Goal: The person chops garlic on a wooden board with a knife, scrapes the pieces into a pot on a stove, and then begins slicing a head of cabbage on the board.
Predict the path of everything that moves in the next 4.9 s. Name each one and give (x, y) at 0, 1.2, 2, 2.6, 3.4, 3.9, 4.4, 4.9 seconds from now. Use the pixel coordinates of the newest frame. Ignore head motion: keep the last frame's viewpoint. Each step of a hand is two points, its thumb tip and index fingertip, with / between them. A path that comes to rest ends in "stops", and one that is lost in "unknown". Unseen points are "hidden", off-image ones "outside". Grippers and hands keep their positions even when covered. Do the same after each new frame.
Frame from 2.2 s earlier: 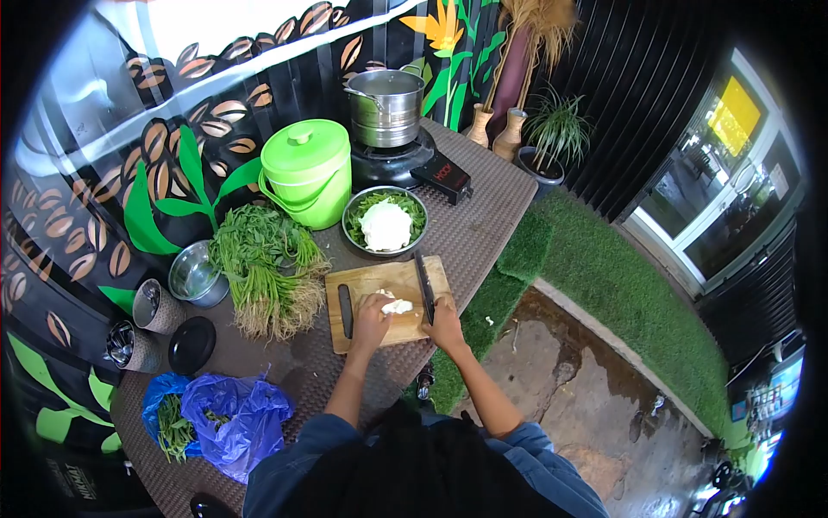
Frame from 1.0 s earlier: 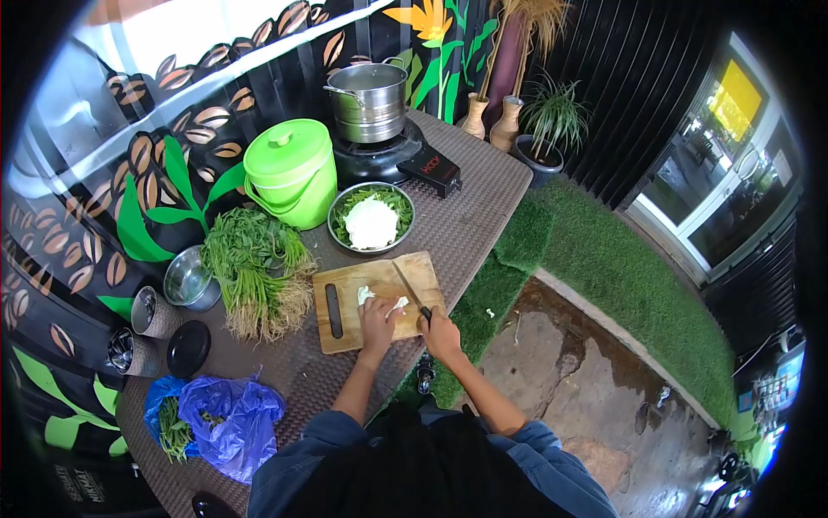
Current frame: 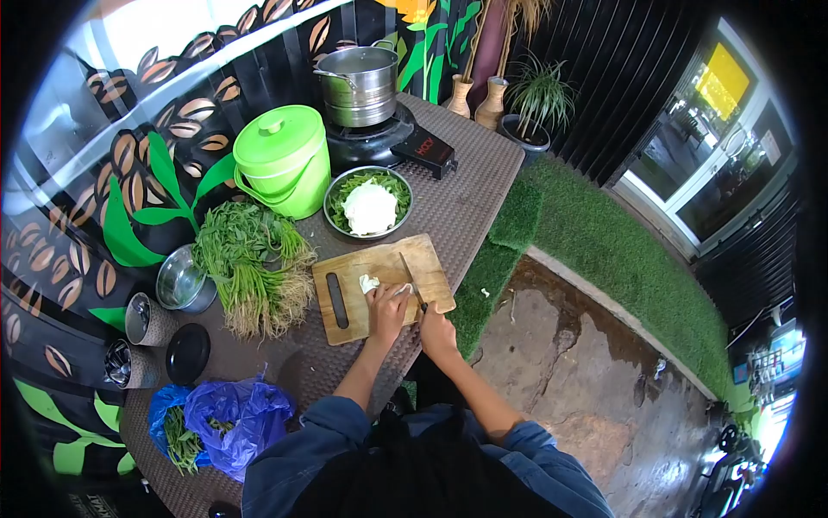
right hand: (420, 311)/(432, 311) (413, 302)/(425, 302) (411, 304)/(424, 302) (411, 299)/(422, 298) (410, 306)/(421, 303) (414, 298)/(426, 295) (413, 300)/(423, 297) (410, 303)/(420, 302)

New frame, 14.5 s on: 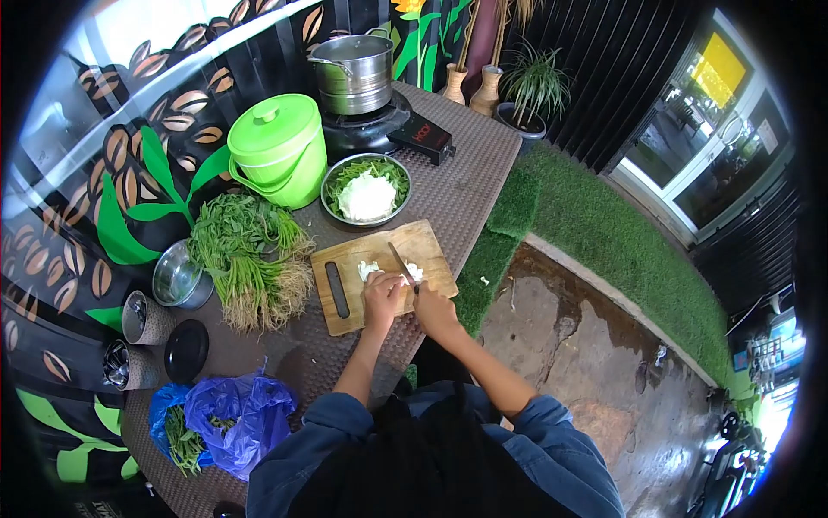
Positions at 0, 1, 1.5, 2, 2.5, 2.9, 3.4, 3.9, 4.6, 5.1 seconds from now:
left hand: (400, 281)/(401, 277) (398, 280)/(398, 274) (397, 281)/(395, 277) (396, 282)/(394, 276) (394, 280)/(383, 273) (395, 280)/(383, 275) (394, 287)/(393, 278) stops

